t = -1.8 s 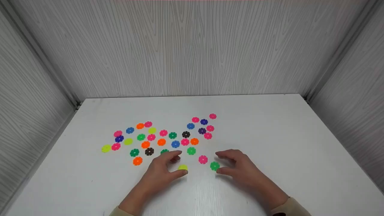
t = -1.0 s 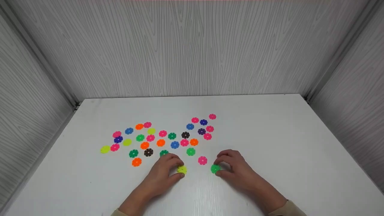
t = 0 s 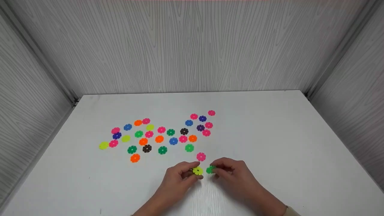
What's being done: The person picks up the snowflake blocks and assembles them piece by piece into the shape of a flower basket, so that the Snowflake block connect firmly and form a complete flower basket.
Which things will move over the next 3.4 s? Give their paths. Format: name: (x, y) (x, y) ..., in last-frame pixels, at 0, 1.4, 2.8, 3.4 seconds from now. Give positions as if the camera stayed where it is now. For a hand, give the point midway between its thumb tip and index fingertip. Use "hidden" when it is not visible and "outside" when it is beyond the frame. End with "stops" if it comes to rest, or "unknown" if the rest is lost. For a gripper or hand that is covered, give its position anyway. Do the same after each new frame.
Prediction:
light green snowflake block: (211, 170) (209, 173) (222, 157) (214, 165)
yellow snowflake block: (198, 171) (203, 174) (215, 155) (207, 161)
pink snowflake block: (201, 157) (201, 157) (201, 165) (206, 167)
right hand: (207, 166) (207, 167) (218, 153) (211, 162)

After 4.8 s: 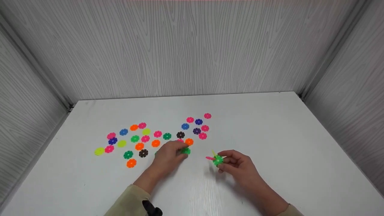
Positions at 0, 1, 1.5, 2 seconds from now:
light green snowflake block: (218, 160) (215, 163) (213, 166) (212, 169)
yellow snowflake block: (214, 154) (212, 156) (212, 160) (211, 163)
light green snowflake block: (186, 151) (203, 166) (204, 167) (205, 169)
left hand: (186, 149) (203, 163) (203, 164) (204, 166)
right hand: (216, 157) (212, 157) (209, 163) (210, 166)

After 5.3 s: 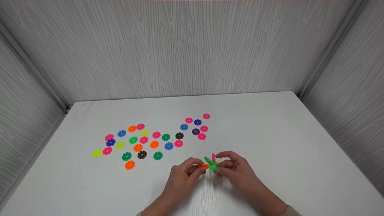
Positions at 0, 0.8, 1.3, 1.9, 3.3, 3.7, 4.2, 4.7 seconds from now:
dark brown snowflake block: (179, 136) (179, 136) (179, 136) (179, 136) (180, 135) (180, 135) (202, 161) (205, 167)
left hand: (203, 163) (204, 165) (205, 168) (205, 166) (180, 131) (182, 132) (202, 157) (205, 164)
right hand: (213, 160) (213, 164) (213, 168) (211, 164) (213, 163) stops

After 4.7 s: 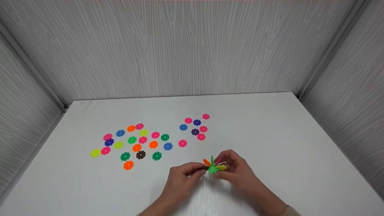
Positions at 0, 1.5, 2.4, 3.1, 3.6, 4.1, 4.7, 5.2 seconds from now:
orange snowflake block: (207, 163) (211, 162) (212, 159) (212, 157) (210, 157) (208, 159) (209, 159) (213, 155)
dark brown snowflake block: (205, 168) (206, 165) (208, 163) (207, 160) (205, 160) (204, 161) (204, 161) (207, 156)
pink snowflake block: (182, 143) (182, 143) (183, 143) (193, 157) (203, 165) (204, 166) (204, 166) (203, 160)
left hand: (205, 165) (200, 161) (182, 138) (195, 155) (204, 162) (204, 163) (204, 164) (197, 157)

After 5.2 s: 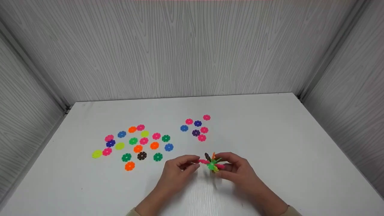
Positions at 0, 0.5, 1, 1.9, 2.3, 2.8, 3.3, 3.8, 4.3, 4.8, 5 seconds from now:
light green snowflake block: (218, 160) (219, 159) (219, 159) (219, 159) (218, 161) (220, 164) (220, 164) (220, 168) (222, 164) stops
dark brown snowflake block: (208, 157) (209, 155) (209, 155) (209, 154) (207, 154) (209, 158) (209, 158) (212, 158) (215, 154) stops
pink snowflake block: (203, 161) (205, 160) (204, 160) (205, 158) (203, 158) (205, 162) (205, 161) (206, 160) (209, 155) stops
blue snowflake block: (169, 147) (169, 147) (169, 147) (204, 162) (202, 163) (205, 167) (206, 167) (204, 166) (206, 160) stops
left hand: (198, 157) (167, 140) (170, 143) (204, 160) (202, 160) (204, 166) (205, 166) (204, 163) (188, 151) (160, 148) (159, 153)

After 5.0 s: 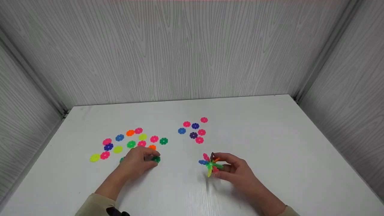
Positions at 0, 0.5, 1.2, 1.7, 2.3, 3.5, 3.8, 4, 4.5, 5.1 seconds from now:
light green snowflake block: (211, 166) (210, 166) (210, 165) (209, 166) (209, 165) (207, 167) (207, 169) (207, 169) (211, 169) (219, 160)
yellow snowflake block: (209, 173) (209, 173) (208, 172) (208, 173) (207, 172) (204, 175) (204, 176) (204, 176) (208, 175) (216, 166)
pink snowflake block: (215, 170) (215, 171) (214, 170) (214, 171) (214, 169) (211, 174) (211, 176) (211, 175) (215, 175) (224, 168)
light green snowflake block: (219, 166) (218, 167) (218, 166) (218, 168) (219, 167) (215, 169) (214, 171) (214, 170) (218, 170) (227, 160)
orange snowflake block: (217, 160) (217, 160) (216, 160) (217, 161) (217, 160) (214, 164) (214, 165) (215, 164) (220, 165) (228, 157)
dark brown snowflake block: (212, 156) (212, 157) (211, 156) (211, 157) (212, 156) (211, 158) (210, 160) (211, 159) (216, 160) (225, 153)
pink snowflake block: (206, 157) (205, 158) (205, 157) (205, 157) (206, 156) (205, 159) (204, 160) (205, 159) (210, 159) (219, 151)
blue snowflake block: (203, 162) (202, 163) (202, 162) (202, 162) (202, 160) (200, 163) (200, 164) (200, 164) (205, 163) (214, 155)
dark green snowflake block: (156, 160) (154, 159) (196, 164) (202, 167) (201, 166) (200, 168) (200, 170) (200, 169) (204, 169) (212, 160)
left hand: (157, 156) (158, 156) (195, 162) (200, 164) (201, 164) (200, 166) (201, 167) (201, 167) (203, 165) (196, 136)
right hand: (210, 160) (209, 160) (209, 161) (210, 162) (210, 162) (210, 164) (208, 166) (209, 164) (213, 158) (220, 151)

